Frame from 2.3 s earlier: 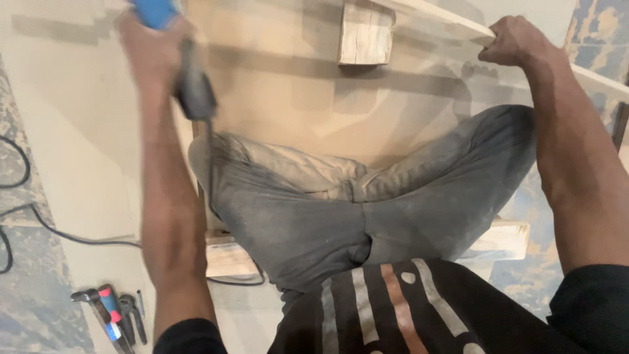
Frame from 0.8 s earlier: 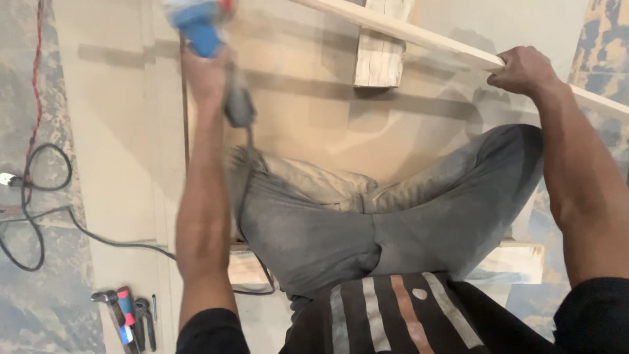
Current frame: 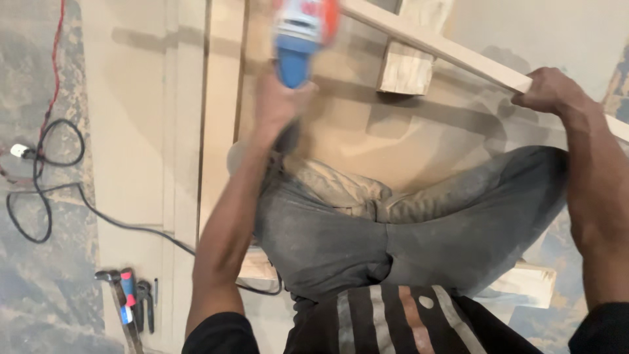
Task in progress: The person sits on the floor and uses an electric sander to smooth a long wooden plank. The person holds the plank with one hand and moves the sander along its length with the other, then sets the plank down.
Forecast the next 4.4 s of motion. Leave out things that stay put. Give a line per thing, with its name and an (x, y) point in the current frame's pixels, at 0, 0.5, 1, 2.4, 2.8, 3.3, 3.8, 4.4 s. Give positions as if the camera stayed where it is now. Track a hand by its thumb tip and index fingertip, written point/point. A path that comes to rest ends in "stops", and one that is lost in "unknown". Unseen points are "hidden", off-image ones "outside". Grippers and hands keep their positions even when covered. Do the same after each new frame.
blue electric sander with orange disc: (293, 64) (223, 32) (359, 97) (235, 65) (230, 29) (413, 99) (261, 32) (274, 38)
long thin wooden plank: (472, 63) (478, 60) (487, 64) (474, 65) (480, 72) (485, 76) (483, 75) (480, 69)
left hand: (313, 86)/(291, 66) (252, 49)/(237, 42) (357, 117)/(339, 88) (260, 72)/(247, 63) (256, 47)/(246, 45) (403, 120)/(387, 89) (285, 50)/(273, 37) (299, 51)/(286, 47)
right hand: (517, 102)/(527, 91) (524, 104)/(530, 100) (526, 107)/(534, 109) (501, 98)/(506, 78) (508, 94)/(515, 89) (510, 95)/(516, 94) stops

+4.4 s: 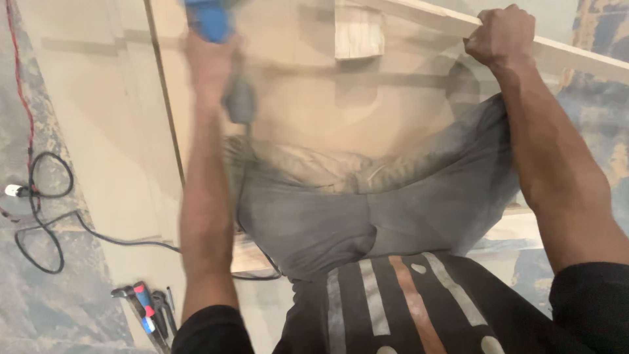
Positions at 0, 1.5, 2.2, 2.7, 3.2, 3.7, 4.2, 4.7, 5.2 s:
blue electric sander with orange disc: (213, 28) (324, 42) (124, 32) (156, 32) (186, 32) (227, 45) (314, 48) (167, 30) (322, 54)
long thin wooden plank: (442, 16) (454, 19) (400, 19) (186, 149) (428, 21) (436, 6) (434, 9) (438, 0) (437, 10)
left hand: (242, 36)/(228, 34) (331, 61)/(314, 51) (197, 4)/outside (143, 26)/(114, 19) (214, 43)/(173, 26) (255, 62)/(242, 57) (325, 69)/(299, 44) (195, 40)/(188, 43) (327, 75)/(306, 52)
right hand: (481, 35)/(485, 31) (481, 31)/(485, 30) (415, 39)/(419, 34) (213, 132)/(208, 132) (450, 47)/(448, 36) (472, 30)/(480, 17) (477, 33)/(477, 20) (478, 27)/(483, 16) (474, 35)/(481, 24)

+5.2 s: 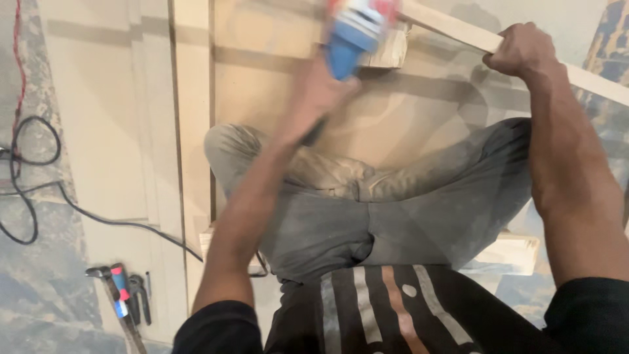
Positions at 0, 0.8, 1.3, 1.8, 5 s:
blue electric sander with orange disc: (344, 56) (380, 72) (218, 22) (276, 41) (386, 82)
long thin wooden plank: (457, 29) (471, 34) (463, 32) (460, 34) hidden
left hand: (346, 78)/(328, 51) (373, 91)/(359, 65) (248, 35)/(230, 25) (292, 56)/(274, 36) (381, 107)/(363, 75)
right hand: (490, 59)/(498, 49) (493, 53)/(498, 48) (495, 54)/(502, 50) (502, 56)/(503, 52) unknown

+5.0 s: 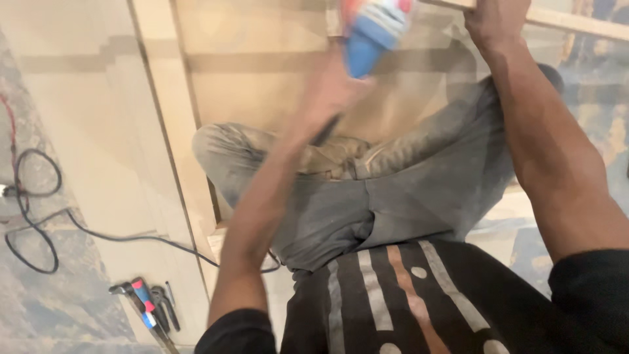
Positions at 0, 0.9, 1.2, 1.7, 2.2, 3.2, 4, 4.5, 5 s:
blue electric sander with orange disc: (363, 54) (376, 48) (201, 12) (343, 45) outside (232, 14) outside (256, 12) (285, 28)
left hand: (361, 81)/(339, 51) (371, 77)/(345, 33) (230, 27)/(210, 19) (347, 65)/(320, 32) (160, 12)/(152, 15) (258, 36)/(243, 26) (194, 19)/(180, 17) (271, 39)/(249, 20) (298, 49)/(271, 24)

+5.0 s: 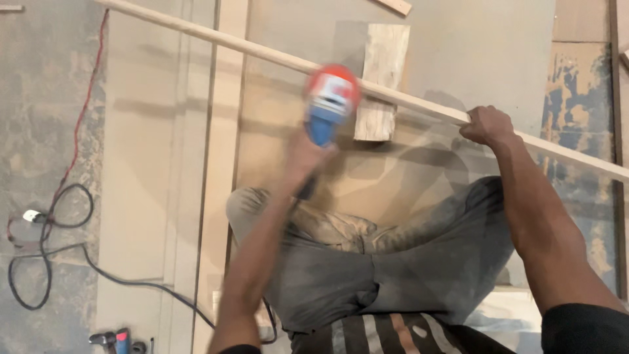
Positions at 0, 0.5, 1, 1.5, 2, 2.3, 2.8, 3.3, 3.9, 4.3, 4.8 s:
blue electric sander with orange disc: (322, 126) (215, 84) (373, 139) (223, 86) (309, 116) (174, 88) (247, 123) (322, 142) (323, 141) (271, 115) (239, 108)
long thin wooden plank: (432, 108) (432, 107) (443, 107) (429, 107) (431, 112) (425, 114) (444, 118) (444, 121) (451, 122) stops
left hand: (330, 142)/(312, 122) (239, 97)/(231, 96) (366, 158)/(355, 134) (245, 96)/(238, 99) (317, 133)/(303, 117) (198, 93)/(193, 95) (264, 136)/(250, 131) (329, 156)/(310, 139) (327, 154)/(307, 131) (292, 130)/(276, 119) (263, 119)/(245, 116)
right hand: (467, 128)/(467, 123) (468, 129)/(469, 127) (466, 131)/(472, 125) (466, 132)/(471, 132) (463, 132)/(464, 124) (454, 138)/(459, 122) (471, 145)/(478, 131) (480, 139)/(481, 133) (492, 144)/(487, 135) (494, 148)/(495, 140) (483, 147)/(483, 134)

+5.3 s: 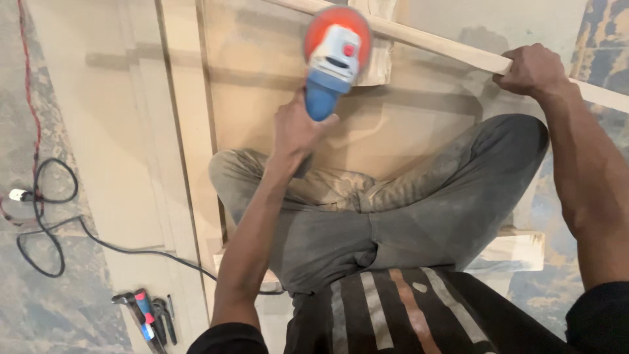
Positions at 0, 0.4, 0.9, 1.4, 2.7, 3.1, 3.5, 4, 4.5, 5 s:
blue electric sander with orange disc: (322, 98) (235, 69) (321, 89) (303, 96) (323, 73) (119, 38) (396, 92) (105, 30) (361, 87) (143, 38)
long thin wooden plank: (462, 53) (460, 54) (460, 53) (439, 44) (438, 50) (437, 54) (453, 59) (434, 54) (442, 53) (445, 46)
left hand: (330, 114)/(304, 90) (271, 84)/(258, 81) (336, 108)/(314, 94) (321, 114)/(301, 95) (334, 91)/(314, 70) (160, 42)/(140, 37) (391, 111)/(370, 78) (136, 29)/(122, 29) (363, 106)/(342, 78) (171, 31)/(163, 36)
right hand: (496, 77)/(501, 67) (496, 75)/(500, 66) (496, 77)/(497, 66) (467, 60)/(473, 57) (480, 70)/(483, 66) (477, 62)/(480, 60) (479, 64)/(479, 62) (477, 68)/(479, 65) (476, 66)/(479, 60) (479, 63)/(480, 57)

